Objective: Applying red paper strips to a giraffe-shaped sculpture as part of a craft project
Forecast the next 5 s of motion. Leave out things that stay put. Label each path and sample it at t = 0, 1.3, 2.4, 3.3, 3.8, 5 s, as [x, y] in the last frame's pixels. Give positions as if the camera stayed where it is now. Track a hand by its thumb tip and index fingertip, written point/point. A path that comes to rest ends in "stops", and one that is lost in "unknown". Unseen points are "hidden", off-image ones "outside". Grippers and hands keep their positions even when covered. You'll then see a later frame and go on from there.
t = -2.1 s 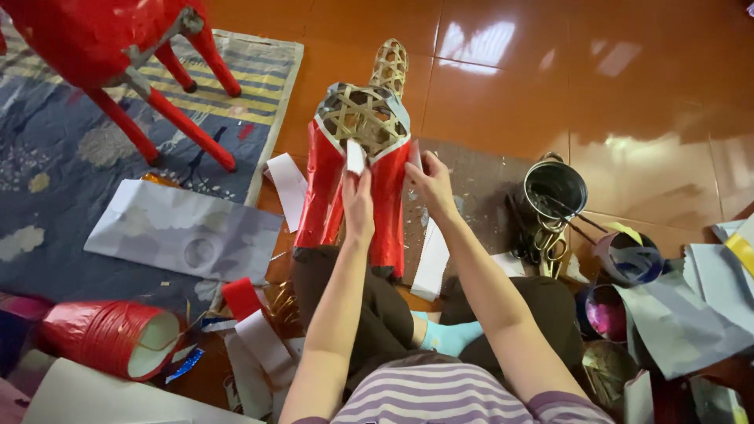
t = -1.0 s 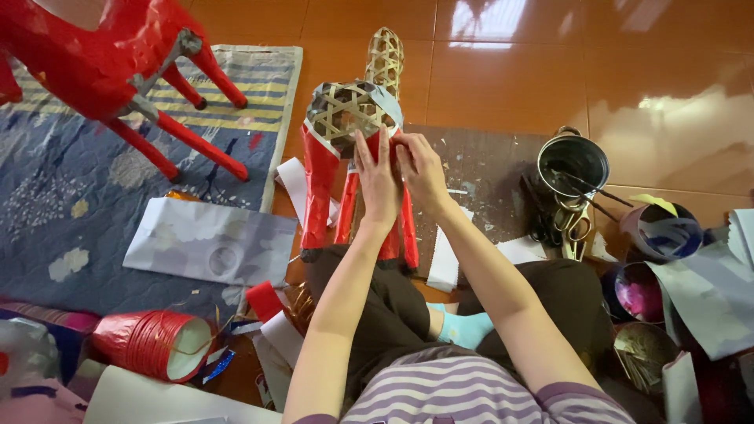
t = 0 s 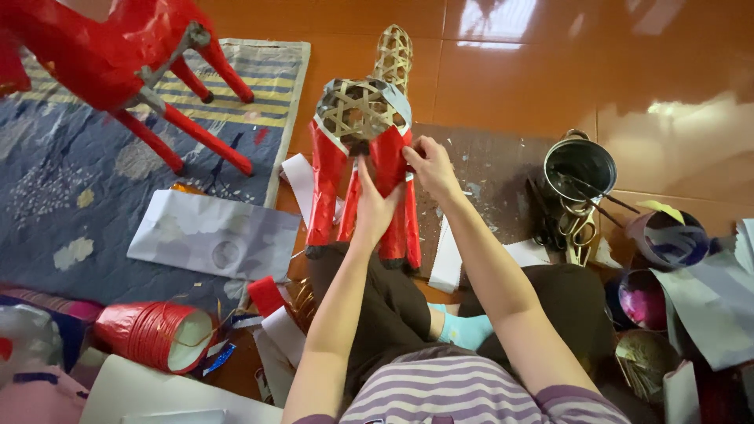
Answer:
red paper strip with white backing: [448, 253] [448, 253] [451, 243] [462, 237] [455, 236] [452, 244]
thin dark glue brush: [603, 212] [603, 212] [603, 212] [556, 201] [462, 229] [467, 253]
left hand: [409, 185]/[364, 155] [381, 243]/[394, 238] [448, 275]/[443, 270] [453, 261]/[450, 251] [450, 261]/[446, 255] [449, 275]/[447, 278]
right hand: [405, 149]/[409, 153] [432, 194]/[429, 193] [490, 243]/[493, 235] [562, 225]/[555, 219] [490, 257]/[475, 242] [490, 288]/[485, 269]

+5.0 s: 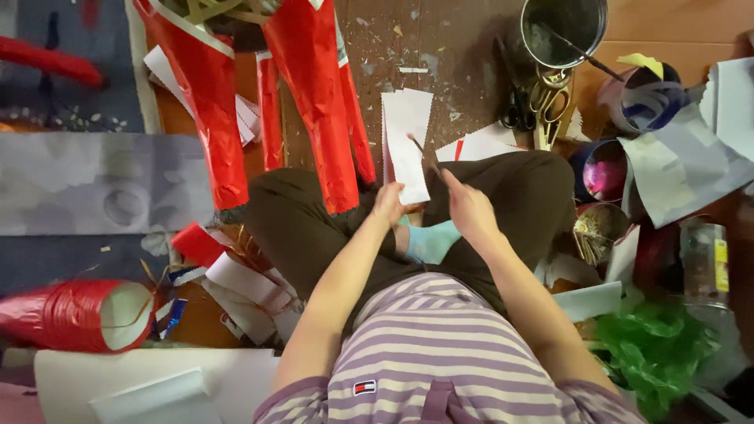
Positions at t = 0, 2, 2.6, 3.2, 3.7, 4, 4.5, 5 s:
woven bamboo giraffe sculpture with red legs: [247, 35] [247, 35] [247, 35] [247, 35] [247, 35] [247, 35] [247, 35] [263, 19]
red paper strip with white backing: [408, 144] [415, 169] [429, 203] [328, 161] [260, 40] [271, 37] [274, 39] [268, 48]
left hand: [408, 180]/[405, 180] [420, 188]/[427, 182] [424, 206]/[417, 202] [247, 203]/[247, 196] [154, 57]/[171, 67] [170, 48]/[184, 52] [179, 41]/[196, 46] [164, 16]/[216, 27]
right hand: [456, 195]/[448, 173] [482, 135]/[487, 134] [438, 195]/[430, 173] [406, 148]/[403, 135] [352, 22]/[348, 23] [366, 23]/[359, 28] [357, 9]/[355, 31] [346, 7]/[312, 31]

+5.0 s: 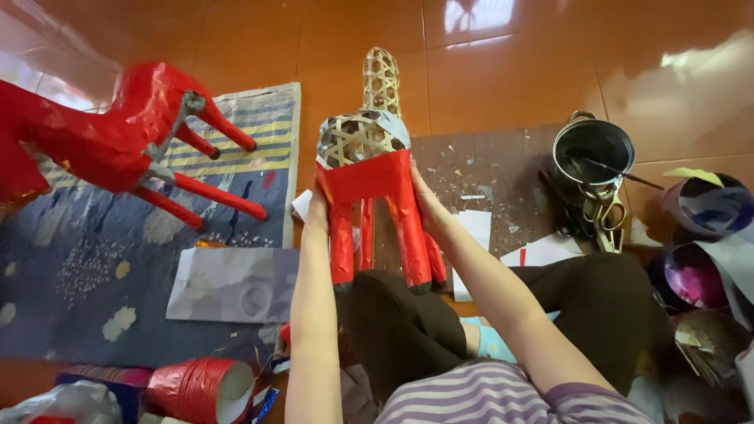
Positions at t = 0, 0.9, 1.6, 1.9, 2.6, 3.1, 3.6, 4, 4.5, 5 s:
red paper strip with white backing: [471, 241] [471, 241] [471, 241] [471, 241] [471, 241] [471, 241] [471, 241] [471, 241] [478, 237] [413, 221]
thin dark glue brush: hidden [583, 169] [521, 213] [481, 210] [494, 289] [484, 218] [488, 212] hidden hidden hidden
left hand: [315, 167]/[338, 172] [472, 299]/[470, 291] [496, 274]/[480, 252] [488, 275]/[480, 258] [465, 280]/[472, 260] [486, 301]/[472, 274] [488, 304]/[472, 276] [483, 299]/[472, 276] [471, 251]/[476, 247] [364, 239]/[363, 237]
right hand: [411, 154]/[392, 169] [590, 198]/[587, 186] [546, 221]/[539, 217] [508, 233]/[498, 222] [527, 314]/[512, 304] [504, 249]/[493, 229] [503, 245]/[498, 226] [500, 220]/[500, 210] [554, 214]/[546, 195] [460, 208]/[459, 201]

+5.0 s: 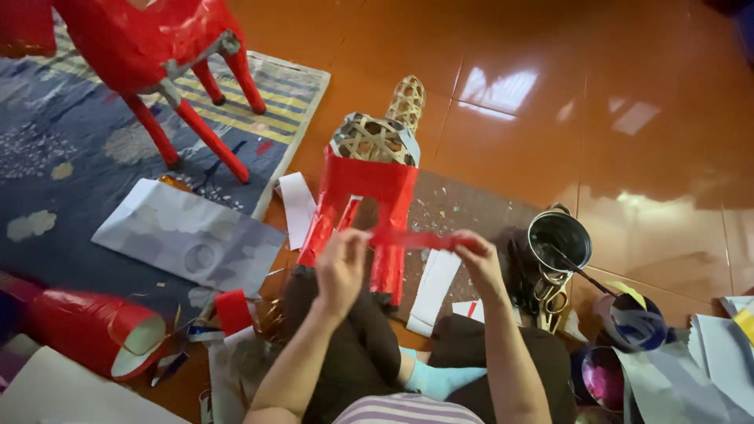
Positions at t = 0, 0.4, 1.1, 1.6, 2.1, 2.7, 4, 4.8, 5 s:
woven bamboo giraffe sculpture with red legs: [371, 167] [371, 167] [371, 167] [371, 167] [371, 167] [377, 176] [375, 177] [356, 182] [356, 182]
red paper strip with white backing: [412, 240] [372, 142] [386, 161] [385, 166] [387, 167] [379, 166] [377, 167] [357, 172] [357, 172]
left hand: [366, 238]/[367, 236] [310, 135]/[309, 141] [330, 150]/[332, 157] [331, 151]/[334, 159] [330, 151]/[335, 160] [335, 147]/[342, 153] [337, 148]/[342, 160] [336, 307]/[359, 313] [384, 328]/[388, 333]
right hand: [450, 246]/[451, 240] [428, 147]/[418, 161] [440, 169]/[432, 182] [433, 175]/[426, 188] [437, 178]/[429, 192] [420, 177]/[418, 197] [423, 187]/[427, 170] [534, 291]/[538, 287] [544, 285]/[549, 281]

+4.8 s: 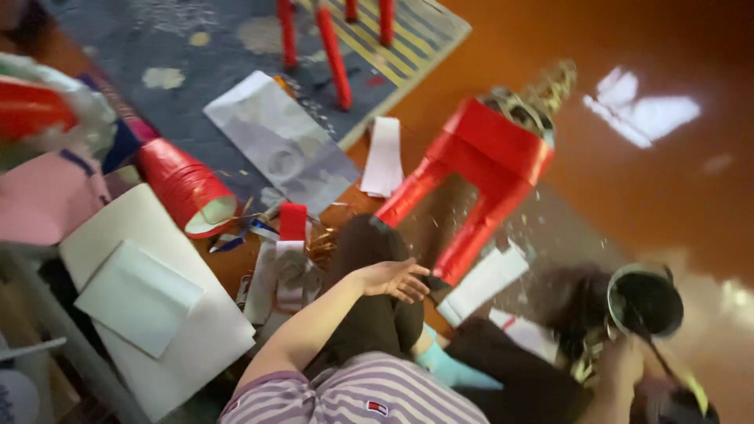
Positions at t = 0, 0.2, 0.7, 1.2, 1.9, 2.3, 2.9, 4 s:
thin dark glue brush: hidden hidden hidden [659, 349] [594, 315] [512, 277] [456, 327] [518, 296]
left hand: [411, 263]/[429, 279] [441, 302]/[440, 308] [446, 312]/[448, 298] [449, 324]/[463, 302] [457, 323]/[467, 307] [453, 323]/[461, 309] [439, 306]/[458, 299] [445, 337]/[458, 311]
right hand: [612, 341]/[617, 340] [627, 341]/[637, 341] [611, 322]/[623, 325] [650, 349]/[654, 350] [580, 330]/[585, 323] [512, 320]/[512, 301] [458, 374]/[459, 347] [508, 332]/[517, 311]

